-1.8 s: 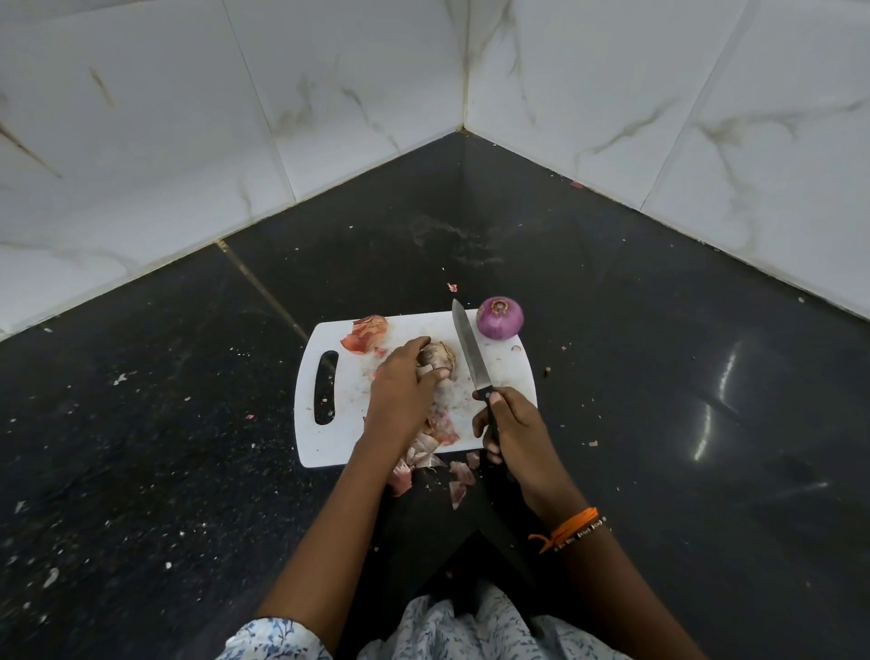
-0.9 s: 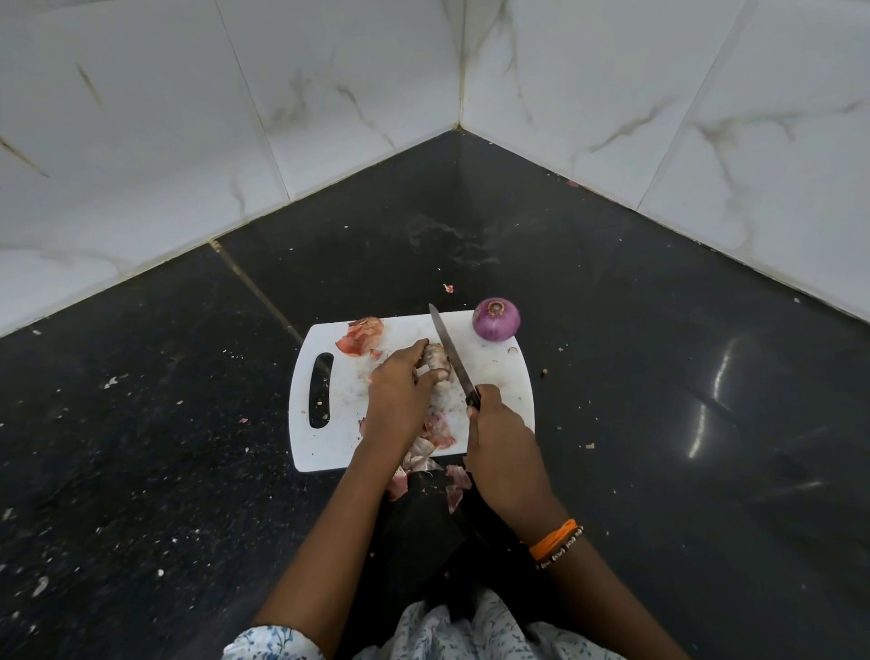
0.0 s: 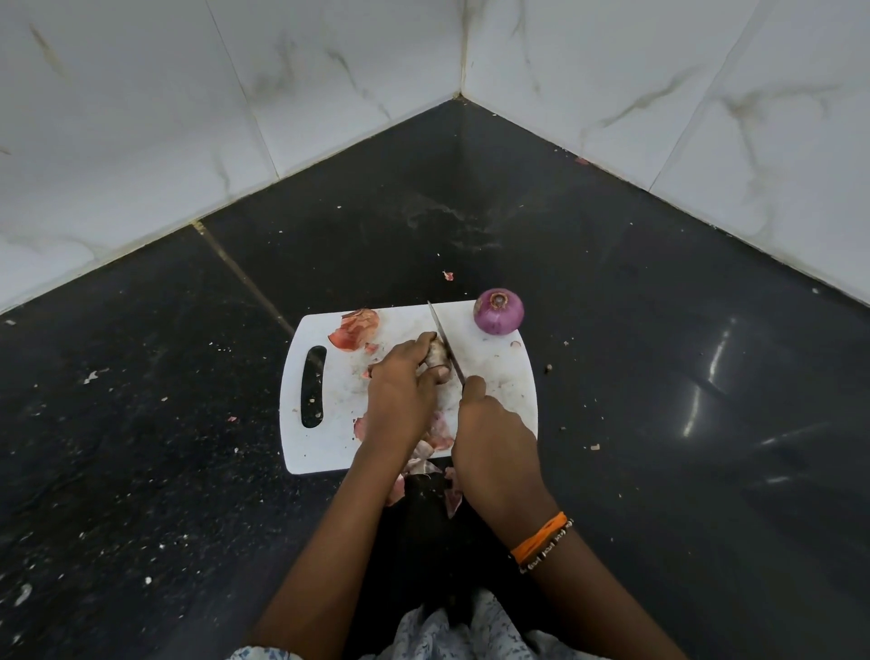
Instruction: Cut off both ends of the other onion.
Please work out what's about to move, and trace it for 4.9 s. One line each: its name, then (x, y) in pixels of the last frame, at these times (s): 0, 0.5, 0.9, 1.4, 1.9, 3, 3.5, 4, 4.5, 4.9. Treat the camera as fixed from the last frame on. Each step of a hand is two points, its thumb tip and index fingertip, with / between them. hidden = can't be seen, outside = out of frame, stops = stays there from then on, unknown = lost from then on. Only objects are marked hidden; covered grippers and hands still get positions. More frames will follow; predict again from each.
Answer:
black-handled kitchen knife: (458, 372) (459, 372) (460, 371) (469, 370) (465, 381) (467, 335) (485, 364) (480, 360) (485, 378) (476, 383)
left hand: (434, 368)/(429, 333) (437, 367)/(427, 331) (435, 367)/(421, 330) (441, 380)/(447, 338) (432, 360)/(435, 330) (420, 357)/(435, 352) (425, 373)/(424, 337) (432, 360)/(415, 323) (440, 362)/(427, 327) (435, 364)/(430, 328)
right hand: (469, 406)/(465, 377) (464, 413)/(466, 382) (474, 416)/(470, 386) (479, 401)/(471, 387) (479, 412)/(474, 398) (450, 365)/(448, 356) (451, 390)/(472, 374) (476, 393)/(465, 375) (482, 407)/(474, 402) (481, 396)/(461, 390)

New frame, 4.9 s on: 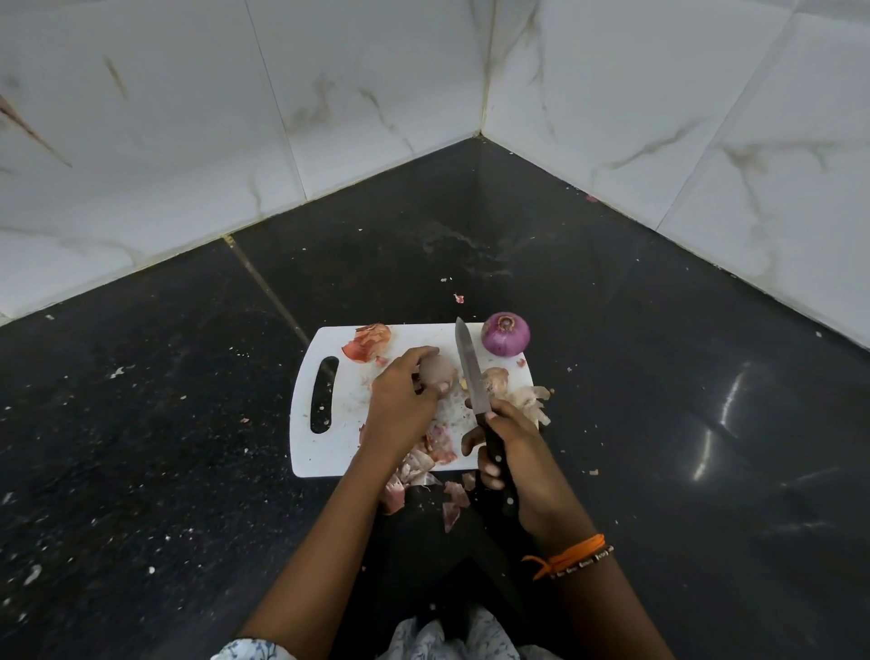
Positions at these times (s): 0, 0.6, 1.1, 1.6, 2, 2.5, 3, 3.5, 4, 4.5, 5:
black-handled kitchen knife: (480, 400) (484, 398) (457, 391) (448, 378) (444, 371) (451, 380) (455, 383) (461, 388) (457, 421) (453, 410) (461, 407)
left hand: (441, 380)/(439, 345) (441, 379)/(431, 348) (434, 377)/(433, 346) (430, 378)/(430, 346) (431, 377)/(432, 346) (438, 384)/(433, 354) (433, 371)/(427, 339) (420, 356)/(438, 364) (429, 386)/(417, 361) (436, 366)/(449, 378) (417, 355)/(434, 365)
right hand: (483, 413)/(465, 406) (488, 415)/(462, 415) (471, 429)/(464, 418) (468, 421)/(466, 397) (464, 407)/(460, 390) (464, 429)/(476, 393) (472, 432)/(474, 405) (474, 412)/(457, 412) (472, 425)/(466, 440) (455, 442)/(454, 434) (463, 429)/(453, 429)

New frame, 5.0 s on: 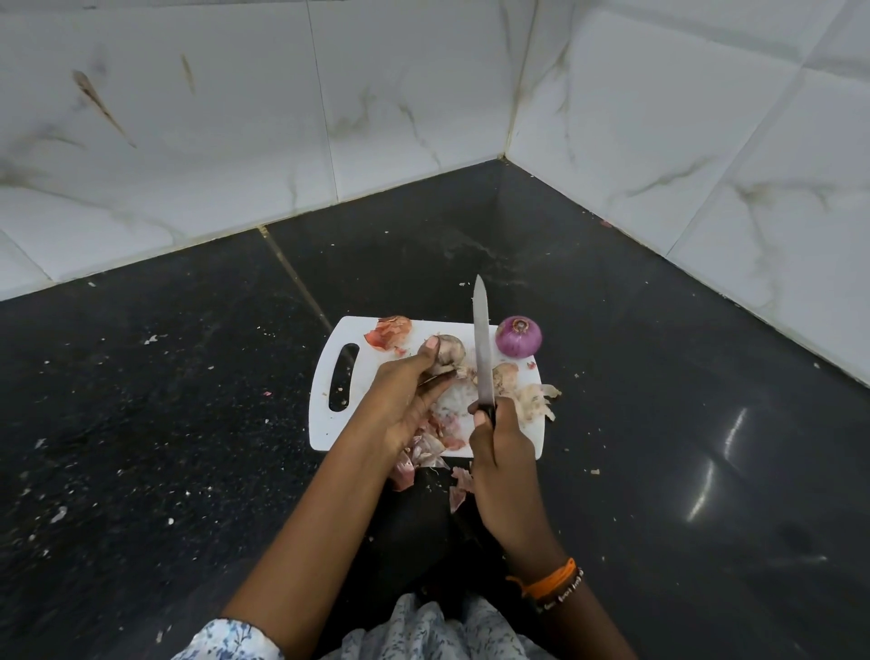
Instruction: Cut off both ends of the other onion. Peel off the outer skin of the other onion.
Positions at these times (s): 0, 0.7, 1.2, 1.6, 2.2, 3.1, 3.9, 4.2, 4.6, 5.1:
pale brownish onion: (444, 354) (444, 365) (453, 371) (470, 379) (467, 388) (480, 389) (476, 391) (496, 382) (498, 385) (490, 399)
left hand: (437, 343)/(452, 355) (433, 358)/(440, 368) (442, 370)/(457, 362) (456, 389)/(470, 349) (464, 382)/(472, 361) (463, 387)/(471, 372) (443, 376)/(459, 371) (435, 359)/(448, 357) (462, 372)/(480, 362) (476, 386)/(483, 379)
right hand: (477, 412)/(468, 412) (503, 416)/(498, 376) (465, 395)/(475, 344) (463, 404)/(477, 355) (467, 406)/(478, 367) (466, 406)/(484, 367) (469, 411)/(481, 366) (484, 400)/(512, 366) (488, 408)/(512, 360) (474, 416)/(497, 371)

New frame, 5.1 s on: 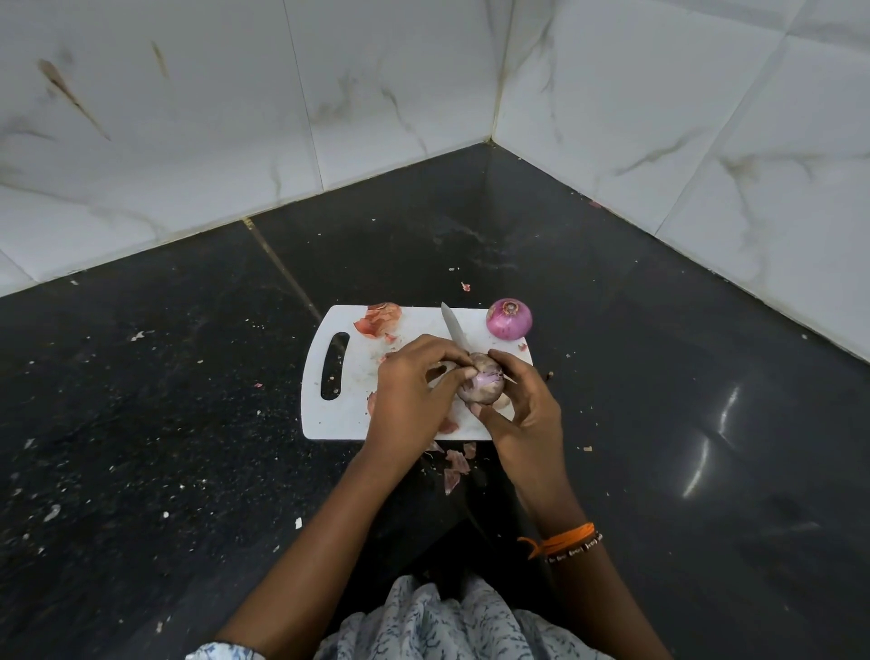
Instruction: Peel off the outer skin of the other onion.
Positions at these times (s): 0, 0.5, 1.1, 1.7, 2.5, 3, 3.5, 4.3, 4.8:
pale brownish onion: (480, 380) (476, 386) (471, 385) (458, 384) (475, 391) (477, 393) (470, 396) (471, 393) (485, 385)
left hand: (465, 368)/(473, 360) (429, 364)/(443, 359) (468, 382)/(466, 361) (470, 378)/(450, 368) (461, 384)/(462, 371) (465, 391)/(467, 379) (457, 389)/(454, 386) (442, 375)/(448, 375) (424, 378)/(436, 373)
right hand: (465, 398)/(486, 352) (465, 402)/(488, 361) (476, 392)/(485, 363) (464, 398)/(466, 359) (488, 389)/(477, 361) (493, 392)/(480, 363) (482, 394)/(473, 364) (475, 394)/(477, 362) (503, 392)/(490, 353)

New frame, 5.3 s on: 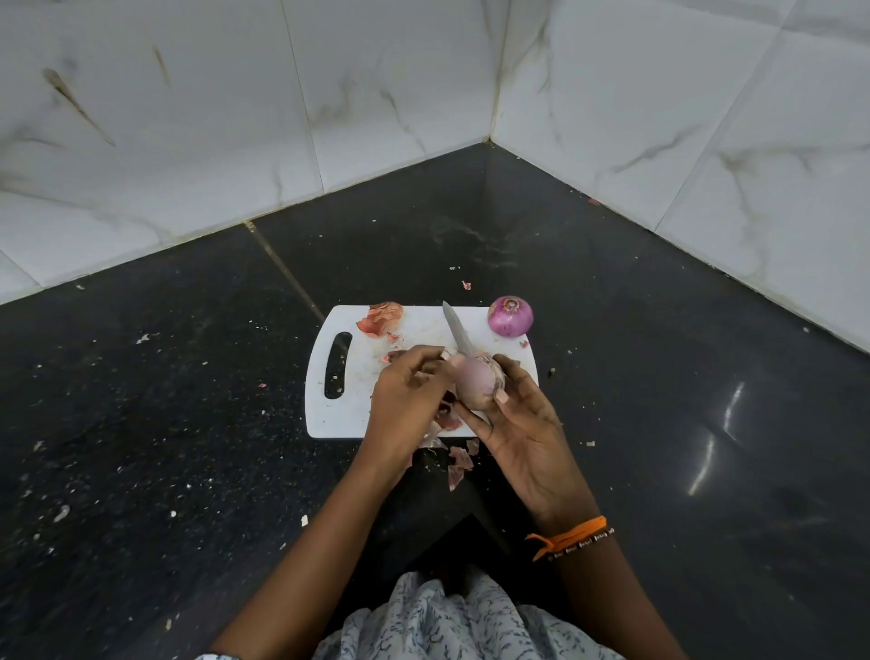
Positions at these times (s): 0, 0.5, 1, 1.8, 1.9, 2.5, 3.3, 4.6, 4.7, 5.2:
left hand: (460, 356)/(461, 361) (452, 361)/(464, 371) (474, 369)/(467, 375) (462, 374)/(465, 373) (457, 375)/(463, 373) (453, 376)/(461, 374) (459, 377)/(462, 375) (483, 383)/(472, 374) (478, 387)/(466, 383) (442, 395)/(459, 381)

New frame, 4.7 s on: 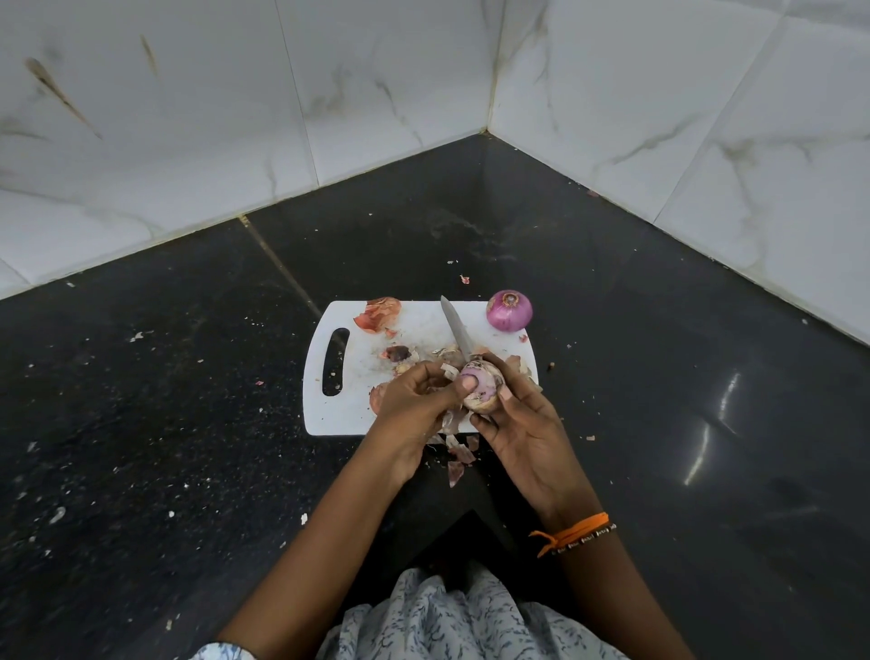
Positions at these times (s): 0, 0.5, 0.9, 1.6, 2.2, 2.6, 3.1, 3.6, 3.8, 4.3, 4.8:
left hand: (478, 384)/(465, 380) (441, 392)/(458, 378) (481, 390)/(465, 381) (462, 379)/(465, 371) (455, 393)/(466, 378) (470, 388)/(464, 370) (456, 385)/(463, 380) (455, 390)/(463, 376) (457, 389)/(463, 382) (459, 395)/(459, 388) (428, 374)/(436, 370)

